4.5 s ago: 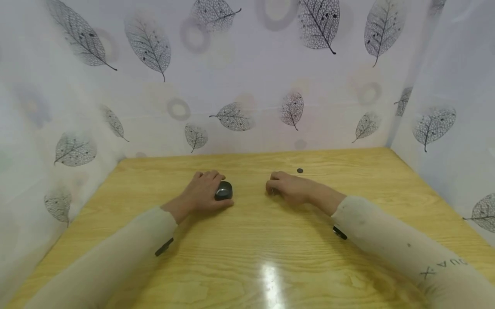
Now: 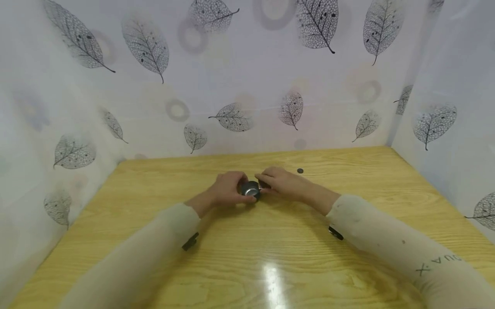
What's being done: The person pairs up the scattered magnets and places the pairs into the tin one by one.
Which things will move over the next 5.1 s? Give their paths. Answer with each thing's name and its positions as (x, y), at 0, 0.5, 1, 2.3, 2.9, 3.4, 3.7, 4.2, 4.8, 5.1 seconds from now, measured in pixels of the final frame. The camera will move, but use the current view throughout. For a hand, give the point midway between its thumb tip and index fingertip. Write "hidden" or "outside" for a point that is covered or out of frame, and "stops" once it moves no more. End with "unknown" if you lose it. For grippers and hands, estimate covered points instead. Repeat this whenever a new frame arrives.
right hand: (258, 185) (257, 191) (262, 190) (261, 190) (259, 190) (263, 197) (262, 192) (263, 197) (265, 197) (276, 179)

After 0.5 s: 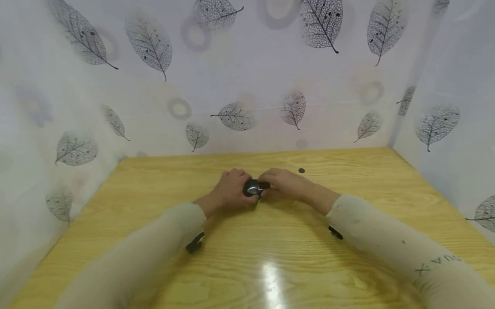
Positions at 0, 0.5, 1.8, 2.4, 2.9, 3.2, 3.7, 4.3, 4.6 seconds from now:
right hand: (259, 190) (264, 190) (263, 189) (261, 190) (265, 196) (264, 192) (265, 196) (267, 196) (278, 179)

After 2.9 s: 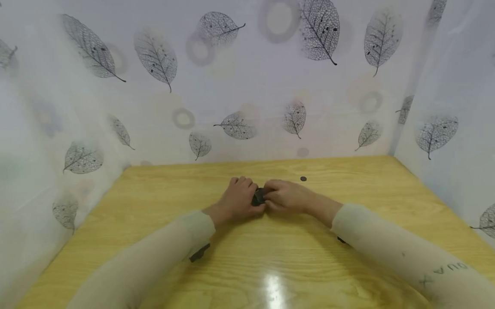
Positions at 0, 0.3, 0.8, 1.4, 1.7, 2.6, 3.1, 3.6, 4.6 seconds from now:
left hand: (260, 200) (261, 199) (261, 199) (261, 199) (261, 197) (275, 192) (274, 186) stops
right hand: (266, 202) (265, 198) (267, 203) (268, 202) (279, 185) (305, 178) (304, 179) (304, 180) (296, 183)

